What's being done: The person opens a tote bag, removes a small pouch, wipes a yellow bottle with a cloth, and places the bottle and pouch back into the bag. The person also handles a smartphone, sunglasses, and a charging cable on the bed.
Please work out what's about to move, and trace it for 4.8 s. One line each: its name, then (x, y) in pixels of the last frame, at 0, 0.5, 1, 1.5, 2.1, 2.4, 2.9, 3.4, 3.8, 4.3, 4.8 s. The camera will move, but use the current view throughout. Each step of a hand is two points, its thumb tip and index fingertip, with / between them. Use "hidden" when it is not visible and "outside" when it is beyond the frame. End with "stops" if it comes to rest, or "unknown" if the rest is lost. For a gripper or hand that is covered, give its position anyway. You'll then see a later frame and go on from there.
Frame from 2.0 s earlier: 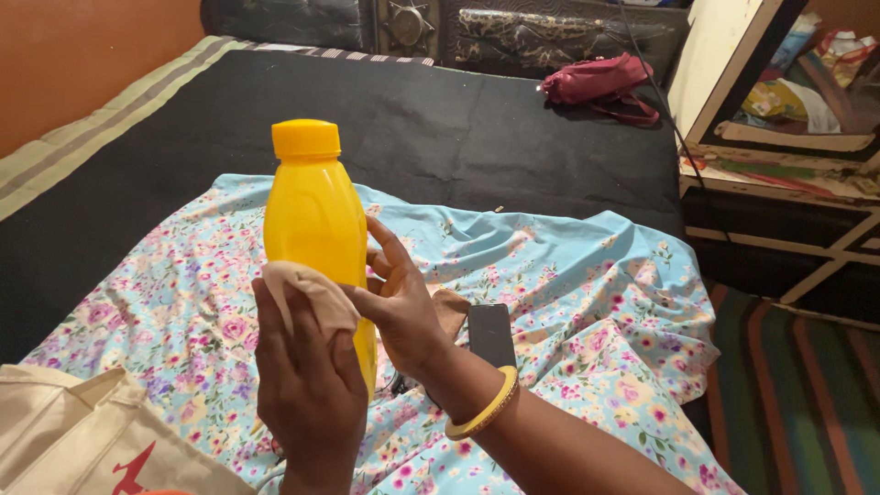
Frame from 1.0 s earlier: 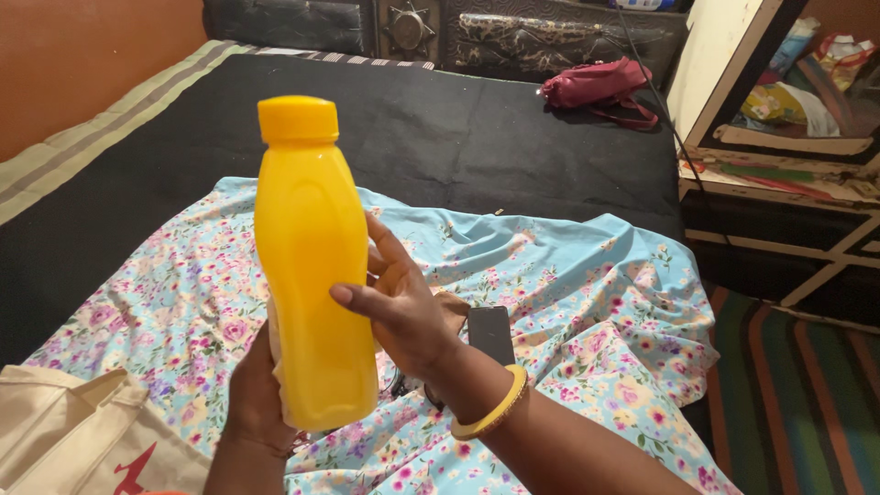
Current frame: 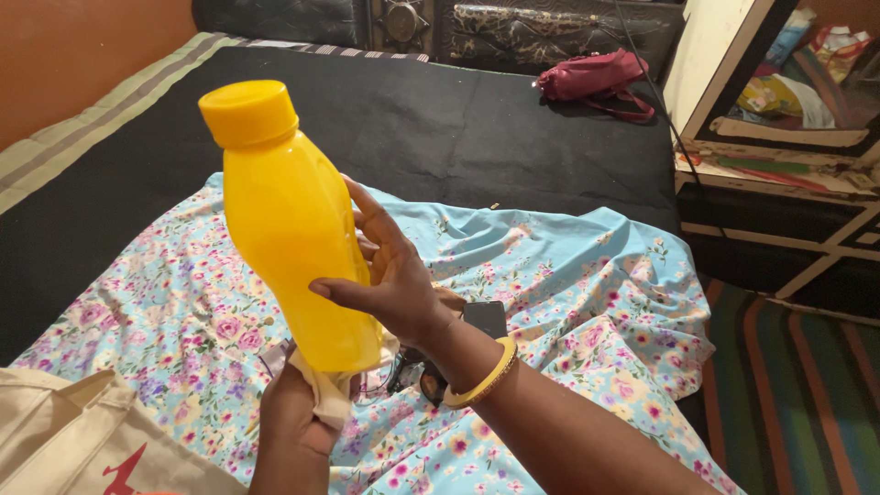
yellow plastic bottle: (300, 241) (318, 238) (312, 239) (313, 228) (305, 238) (309, 235) (300, 246) (297, 261) (304, 271) (301, 286) (293, 297)
cream wiping cloth: (323, 385) (245, 320) (279, 280) (308, 286) (286, 227) (307, 262) (290, 267) (261, 177) (221, 195) (260, 131) (250, 150)
left hand: (300, 339)/(317, 331) (246, 335)/(260, 333) (342, 313)/(264, 263) (337, 324)/(333, 285) (350, 280)/(319, 226) (348, 329)/(335, 289) (333, 319)/(324, 283) (316, 244)/(301, 185) (244, 244)/(223, 197) (269, 168)/(251, 133) (258, 164)/(234, 151)
right hand: (317, 292)/(343, 183) (323, 279)/(364, 189) (331, 265)/(347, 208) (351, 249)/(343, 204) (347, 266)/(341, 218) (350, 267)/(344, 214) (342, 278)/(337, 224) (335, 285)/(328, 230) (342, 294)/(331, 237) (341, 310)/(331, 253) (333, 323)/(325, 262)

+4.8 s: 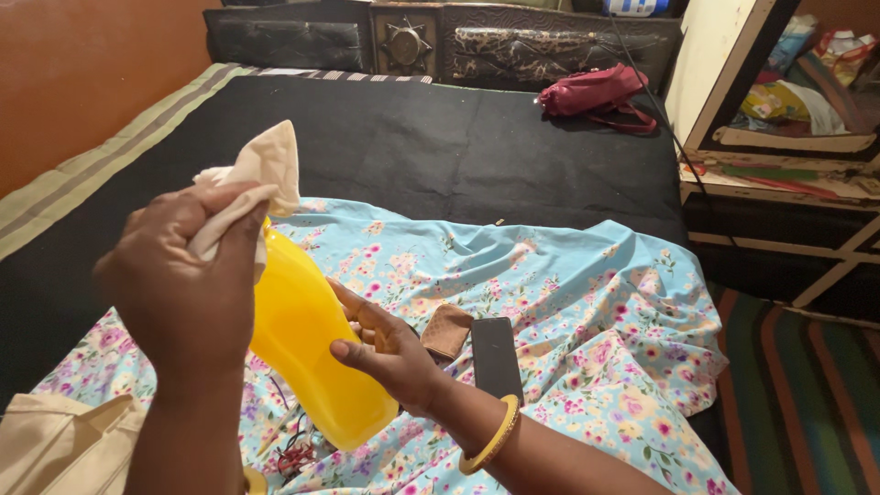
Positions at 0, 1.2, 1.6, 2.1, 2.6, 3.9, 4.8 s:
yellow plastic bottle: (296, 323) (302, 331) (287, 354) (289, 306) (307, 272) (302, 268) (311, 247)
cream wiping cloth: (252, 186) (250, 188) (280, 229) (202, 254) (249, 261) (250, 218) (282, 323)
left hand: (259, 198)/(236, 187) (150, 198)/(210, 184) (166, 213)/(257, 197) (169, 260)/(212, 210) (313, 297)/(240, 269) (330, 290)/(318, 238) (343, 333)/(305, 286)
right hand: (334, 348)/(328, 287) (345, 350)/(324, 298) (352, 357)/(307, 333) (338, 324)/(312, 283) (338, 308)/(343, 248) (330, 331)/(342, 254) (330, 314)/(336, 251)

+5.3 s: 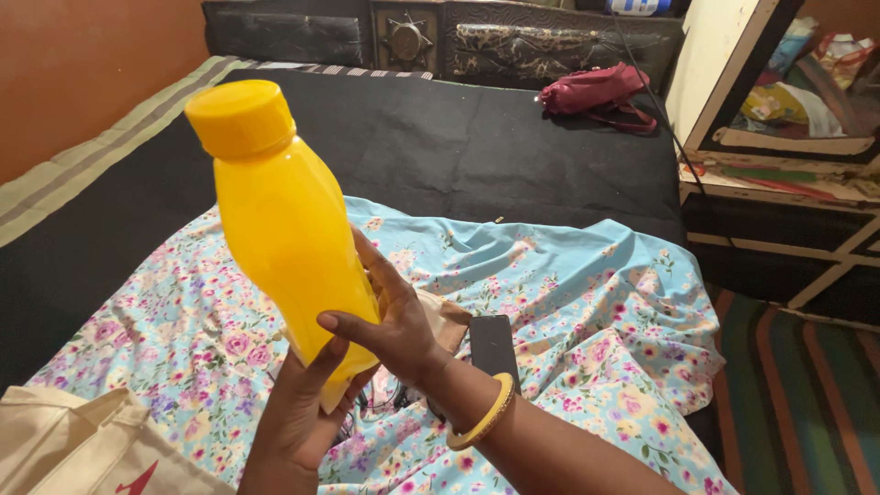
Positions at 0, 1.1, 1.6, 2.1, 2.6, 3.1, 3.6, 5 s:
yellow plastic bottle: (296, 247) (336, 228) (319, 248) (318, 238) (311, 247) (312, 252) (341, 261) outside
cream wiping cloth: (334, 393) (285, 261) (284, 265) (296, 357) (336, 387) (346, 390) (338, 384) (298, 437)
left hand: (339, 340)/(332, 306) (349, 320)/(341, 281) (326, 303)/(290, 253) (280, 323)/(314, 303) (301, 344)/(334, 336) (306, 350)/(335, 344) (355, 382)/(337, 375) outside
right hand: (324, 320)/(345, 233) (359, 272)/(352, 232) (346, 294)/(349, 249) (347, 297)/(355, 235) (343, 313)/(359, 238) (343, 316)/(361, 241) (365, 321)/(379, 254) outside/(56, 369)

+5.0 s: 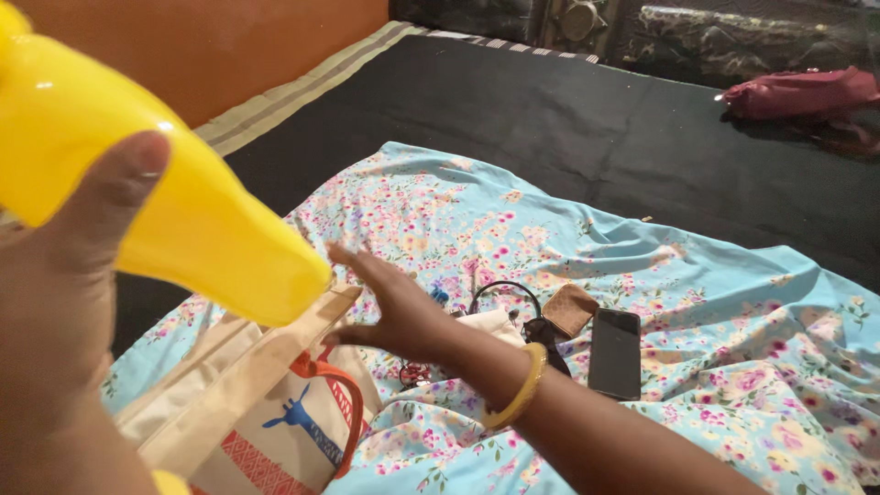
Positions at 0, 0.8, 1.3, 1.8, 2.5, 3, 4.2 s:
yellow plastic bottle: (144, 186) (156, 228) (155, 254) (222, 271) (292, 327) (297, 315) (297, 315)
cream tote bag with giraffe print: (254, 410) (255, 421) (251, 428) (269, 407) (269, 399) (266, 399) (262, 392)
left hand: (162, 145)/(106, 95) (177, 200)/(91, 188) (109, 196)/(80, 196) (236, 249)/(101, 197) (310, 328)/(281, 330) (257, 337)/(225, 318) (225, 333)/(213, 307)
right hand: (322, 348)/(325, 236) (352, 333)/(323, 327) (365, 358)/(338, 344) (362, 357)/(344, 348) (364, 362)/(339, 351) (358, 359)/(338, 347) (366, 332)/(342, 299)

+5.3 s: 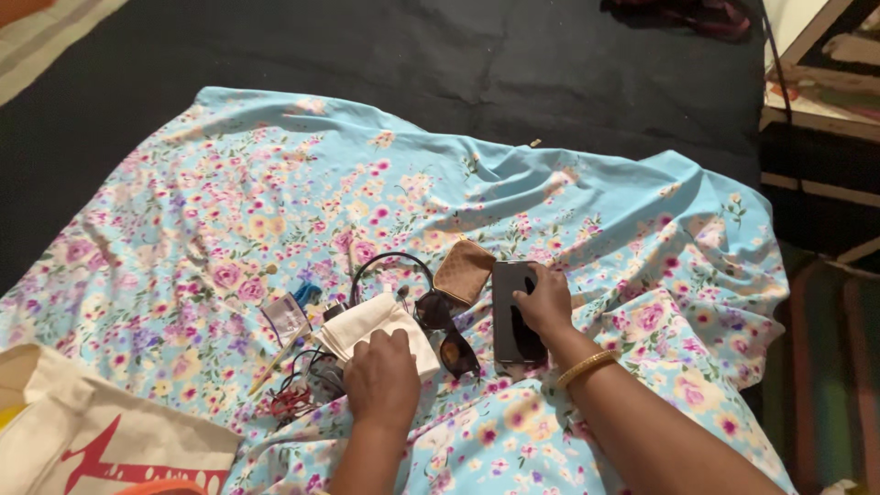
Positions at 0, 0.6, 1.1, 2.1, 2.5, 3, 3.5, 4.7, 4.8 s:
cream wiping cloth: (374, 337) (374, 331) (382, 347) (413, 445) stops
small brown zip pouch: (463, 271) (462, 262) (461, 249) (368, 302) (366, 319) (364, 326) (367, 322) (363, 310) (358, 307)
left hand: (415, 356)/(400, 348) (393, 355)/(393, 348) (407, 365)/(406, 362) (356, 316)/(335, 294) (360, 329)/(345, 305) (361, 327)/(345, 308) (351, 326)/(340, 305) (316, 324)/(295, 312) (311, 323)/(290, 311)
right hand: (515, 293)/(533, 264) (459, 292)/(460, 278) (470, 260)/(470, 252) (387, 305)/(394, 265) (347, 323)/(352, 299) (364, 305)/(372, 299) (368, 282)/(381, 283) (410, 243)/(420, 244) (408, 245)/(415, 237)

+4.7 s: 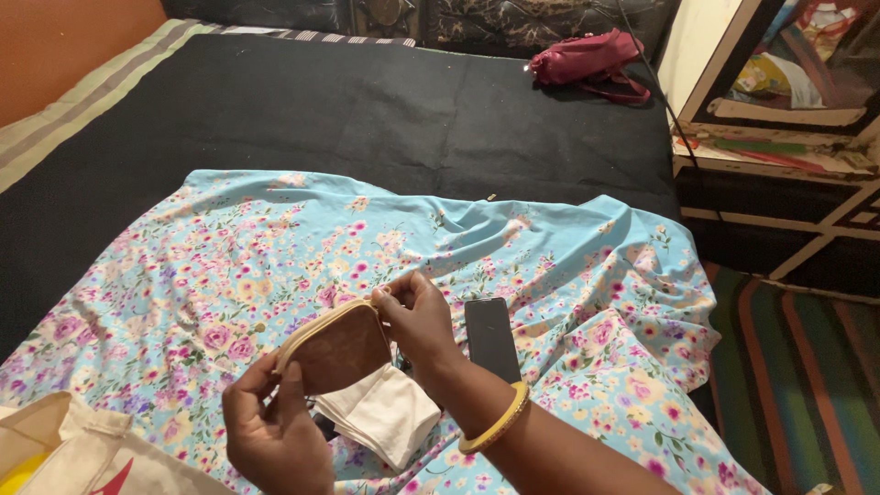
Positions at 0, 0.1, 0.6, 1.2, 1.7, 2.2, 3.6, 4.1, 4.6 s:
small brown zip pouch: (335, 348) (331, 346) (345, 375) (329, 363) (352, 355) (354, 359) (340, 359) (351, 362) (355, 359)
left hand: (293, 367)/(274, 358) (289, 366)/(270, 357) (302, 364)/(291, 353) (346, 356)/(304, 360) (330, 379)/(331, 365) (329, 377)/(333, 359) (342, 374)/(328, 365) (329, 359)/(320, 357) (320, 354)/(323, 346)
right hand: (373, 289)/(382, 290) (371, 292)/(377, 285) (360, 351)/(351, 341) (350, 359)/(351, 348) (368, 334)/(364, 321) (368, 346)/(364, 328) (348, 350)/(332, 352) (352, 342)/(339, 351) (360, 330)/(342, 351)

